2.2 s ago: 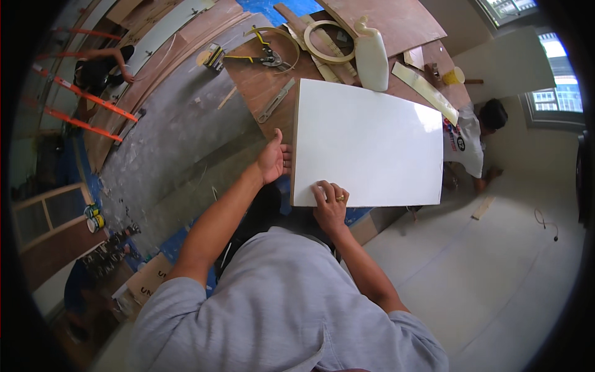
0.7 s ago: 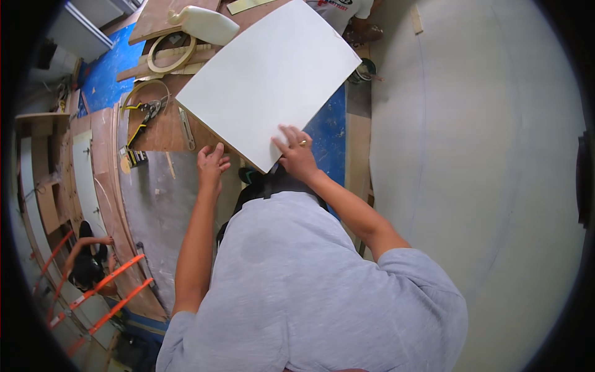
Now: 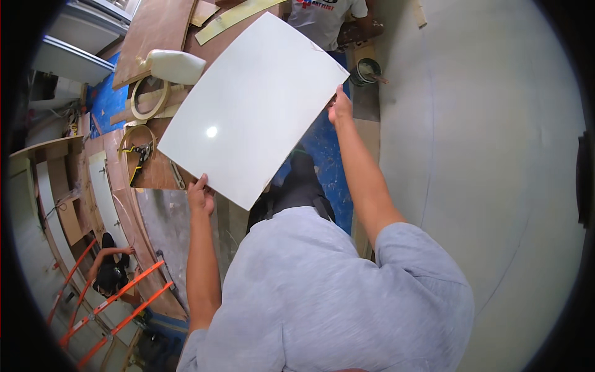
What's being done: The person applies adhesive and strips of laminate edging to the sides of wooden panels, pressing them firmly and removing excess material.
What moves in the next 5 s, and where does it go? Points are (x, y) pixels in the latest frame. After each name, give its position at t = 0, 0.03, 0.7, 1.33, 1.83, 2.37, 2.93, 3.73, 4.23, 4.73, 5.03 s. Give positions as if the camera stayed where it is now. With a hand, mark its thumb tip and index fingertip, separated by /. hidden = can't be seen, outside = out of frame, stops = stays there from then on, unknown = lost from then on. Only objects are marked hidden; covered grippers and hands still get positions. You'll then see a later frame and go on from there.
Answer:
white laminated wooden panel: (251, 107) (252, 107) (252, 107) (246, 117) (240, 123) stops
tan laminate edging strip: (145, 126) (145, 126) (145, 126) (145, 126) (145, 126) (138, 123) (103, 153) (203, 196) (200, 229) (207, 220) (216, 229)
left hand: (204, 174)/(201, 172) (204, 174)/(200, 172) (196, 180)/(197, 177) (186, 187)/(194, 185) (164, 161)/(160, 165) (160, 140)/(161, 148) (111, 193)/(105, 205) (231, 272)/(214, 271) (231, 280)/(210, 270) (238, 267)/(233, 255) (224, 246)/(208, 247)
right hand: (336, 87)/(331, 87) (338, 84)/(332, 84) (346, 74)/(342, 71) (345, 71)/(339, 75) (351, 58)/(353, 55) (321, 82)/(321, 76) (219, 76)/(211, 73) (182, 147)/(158, 129) (206, 211)/(172, 228) (206, 220)/(190, 233) (216, 230)/(202, 239)

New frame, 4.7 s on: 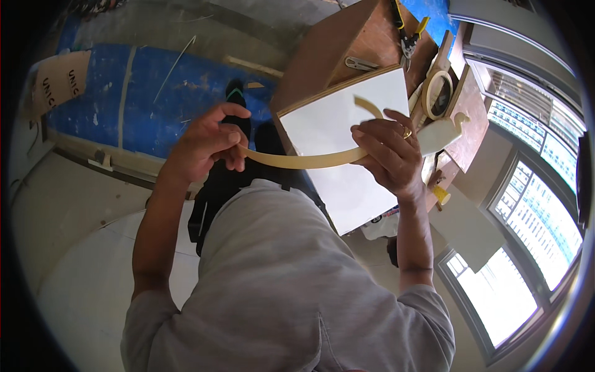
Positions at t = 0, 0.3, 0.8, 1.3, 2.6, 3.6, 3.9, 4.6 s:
tan laminate edging strip: (346, 157) (322, 147) (295, 81) (300, 63) (350, 83) (350, 77) (353, 78) (357, 78)
left hand: (237, 134)/(245, 113) (296, 153)/(300, 117) (275, 94)/(279, 77) (268, 76)/(274, 63) (327, 99)/(328, 89) (324, 91)/(324, 84) (327, 95)/(327, 89) (324, 91)/(324, 87)
right hand: (349, 160)/(353, 133) (330, 163)/(327, 130) (346, 137)/(344, 113) (361, 117)/(360, 101) (394, 72)/(391, 69) (391, 73)/(387, 67) (393, 74)/(389, 69) (393, 83)/(388, 68)

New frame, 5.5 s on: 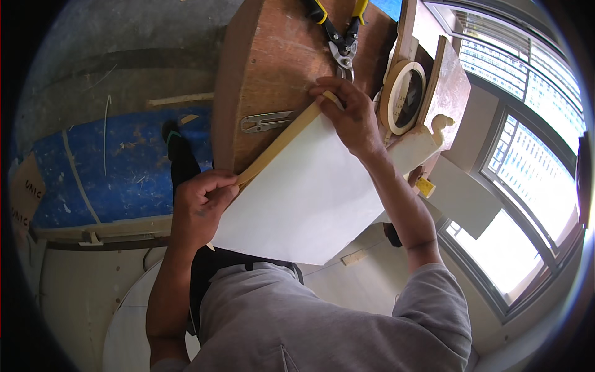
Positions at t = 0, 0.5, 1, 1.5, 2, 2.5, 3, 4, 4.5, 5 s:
tan laminate edging strip: (266, 156) (268, 156) (270, 154) (269, 154) (267, 156) (265, 156) (266, 157) (252, 169) (233, 188) (233, 189)
left hand: (234, 189)/(234, 179) (237, 189)/(236, 181) (238, 189)/(237, 180) (238, 188)/(238, 179) (239, 190)/(239, 181) (235, 192)/(234, 182) (241, 190)/(237, 180) (221, 209)/(220, 198) (219, 208)/(220, 195) (213, 204)/(216, 197)
right hand: (316, 101)/(319, 82) (316, 121)/(319, 97) (310, 112)/(323, 86) (311, 99)/(322, 83) (319, 98)/(328, 79) (320, 96)/(325, 79) (323, 92)/(328, 71) (330, 91)/(336, 78) (242, 189)/(239, 184) (239, 191)/(232, 183)

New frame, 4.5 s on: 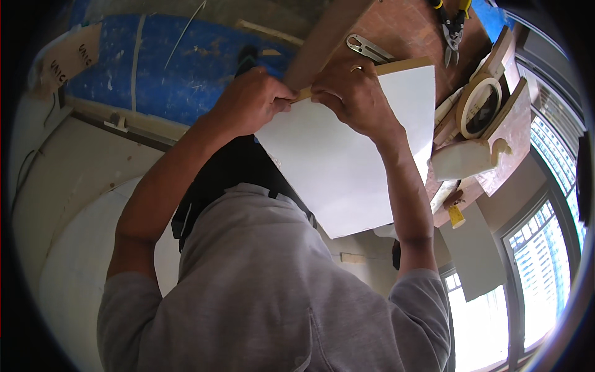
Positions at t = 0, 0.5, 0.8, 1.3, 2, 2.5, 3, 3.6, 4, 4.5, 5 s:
tan laminate edging strip: (310, 93) (309, 93) (345, 81) (349, 46) (363, 0) (352, 51) (344, 79) (349, 81) stops
left hand: (283, 108)/(290, 96) (281, 97)/(288, 94) (279, 87)/(290, 80) (271, 37)/(280, 34) outside (266, 12)/(273, 16) (269, 86)/(280, 83) (273, 98)/(285, 94) stops
right hand: (318, 96)/(319, 89) (314, 96)/(313, 85) (439, 70)/(444, 54) (417, 71)/(420, 62) (420, 74)/(421, 54) (418, 72)/(421, 54) (418, 67)/(420, 57) (417, 66)/(419, 49) (419, 67)/(418, 52) (420, 63)/(417, 57) (417, 69)/(423, 50)

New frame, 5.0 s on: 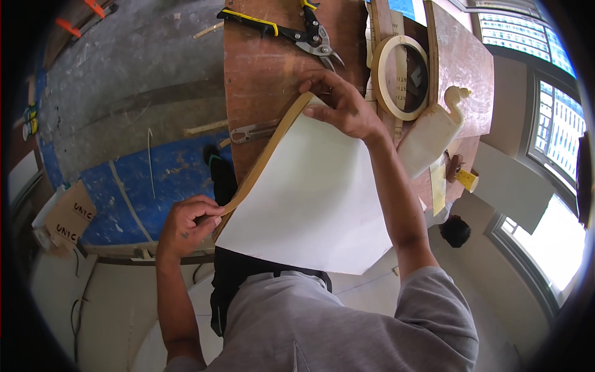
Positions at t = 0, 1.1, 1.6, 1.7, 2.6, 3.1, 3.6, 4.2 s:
tan laminate edging strip: (258, 168) (258, 164) (247, 158) (251, 158) (252, 157) (256, 163) stops
left hand: (216, 220)/(222, 211) (243, 189)/(239, 170) (231, 191)/(226, 170) (236, 192)/(232, 170) (239, 198)/(231, 171) (243, 200)/(236, 175) (244, 202)/(236, 176) (248, 200)/(241, 173)
right hand: (307, 108)/(301, 84) (294, 106)/(296, 95) (295, 107)/(297, 95) (296, 103)/(296, 93) (295, 106)/(293, 87) (298, 105)/(295, 90) (301, 104)/(296, 88) (303, 103)/(303, 88)

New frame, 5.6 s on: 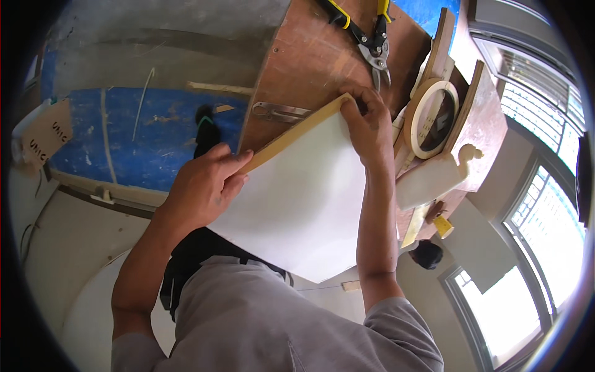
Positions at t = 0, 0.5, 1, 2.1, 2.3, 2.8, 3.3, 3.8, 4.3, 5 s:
tan laminate edging strip: (272, 149) (275, 148) (272, 148) (266, 151) (268, 149) (264, 153) (262, 153) (256, 157) (257, 156) (252, 159)
left hand: (241, 180)/(248, 154) (242, 177)/(248, 154) (242, 176)/(248, 154) (247, 178)/(248, 152) (249, 178)/(249, 153) (249, 177)/(246, 157) (241, 180)/(238, 162) (230, 189)/(228, 173) (223, 194)/(222, 178) (212, 205)/(209, 191)
right hand: (347, 103)/(344, 91) (348, 100)/(345, 95) (348, 99)/(345, 95) (331, 117)/(333, 113) (328, 118)/(332, 114) (296, 136)/(293, 128) (293, 135)/(294, 130) (294, 136)/(294, 131) (296, 135)/(293, 127) (301, 131)/(296, 128)

